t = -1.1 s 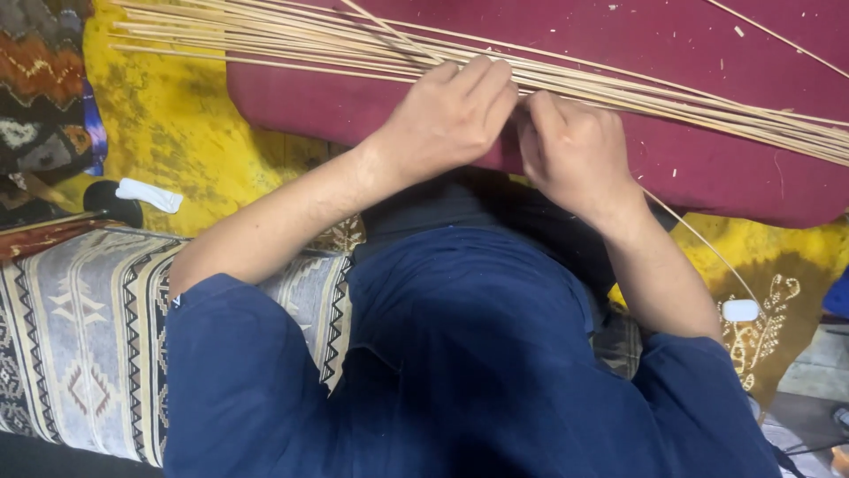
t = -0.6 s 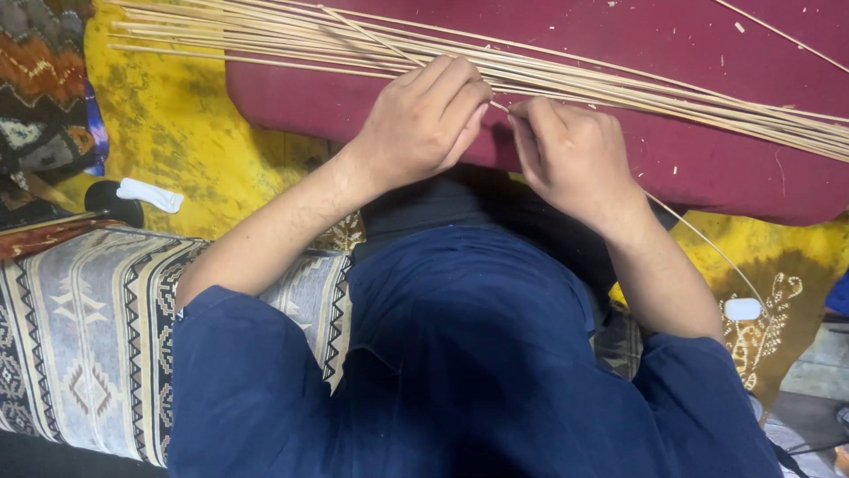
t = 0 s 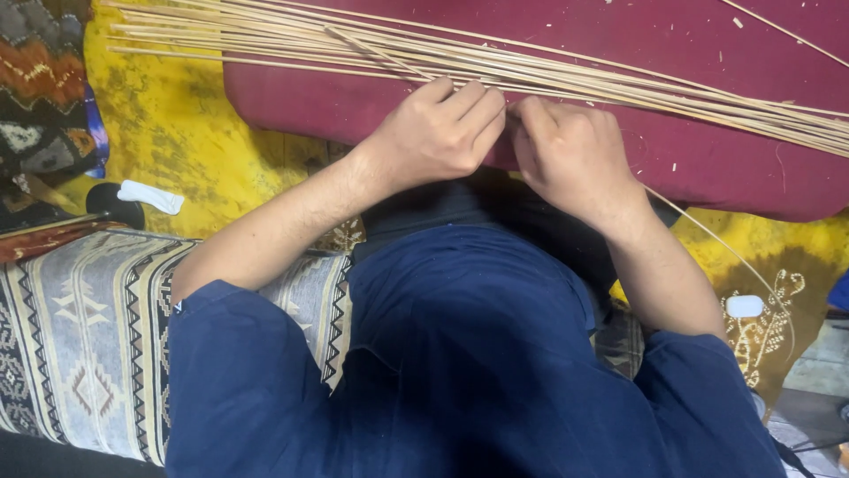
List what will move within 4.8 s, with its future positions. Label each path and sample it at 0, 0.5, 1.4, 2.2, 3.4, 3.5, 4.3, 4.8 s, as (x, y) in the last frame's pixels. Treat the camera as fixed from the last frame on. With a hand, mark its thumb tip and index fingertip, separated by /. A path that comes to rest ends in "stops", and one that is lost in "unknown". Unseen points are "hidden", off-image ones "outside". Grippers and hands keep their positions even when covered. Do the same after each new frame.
single thin rattan strip: (577, 149) (591, 152) (594, 155) (592, 153) (594, 153) (594, 153) (551, 137) hidden
bundle of thin rattan strips: (521, 69) (521, 69) (521, 69) (521, 69) (521, 69) (521, 69) (521, 69) (459, 84)
left hand: (488, 106)/(488, 103) (482, 99)/(482, 92) (481, 114)/(477, 112) (486, 108)/(478, 108) (486, 114)/(486, 102) (486, 110)/(489, 97) (389, 73)/(394, 89) (254, 76)/(244, 62)
right hand: (533, 119)/(527, 112) (518, 116)/(526, 118) (517, 118)/(524, 120) (520, 118)/(526, 122) (522, 116)/(529, 123) (524, 117)/(528, 120) (551, 133)/(546, 132) (539, 133)/(559, 87)

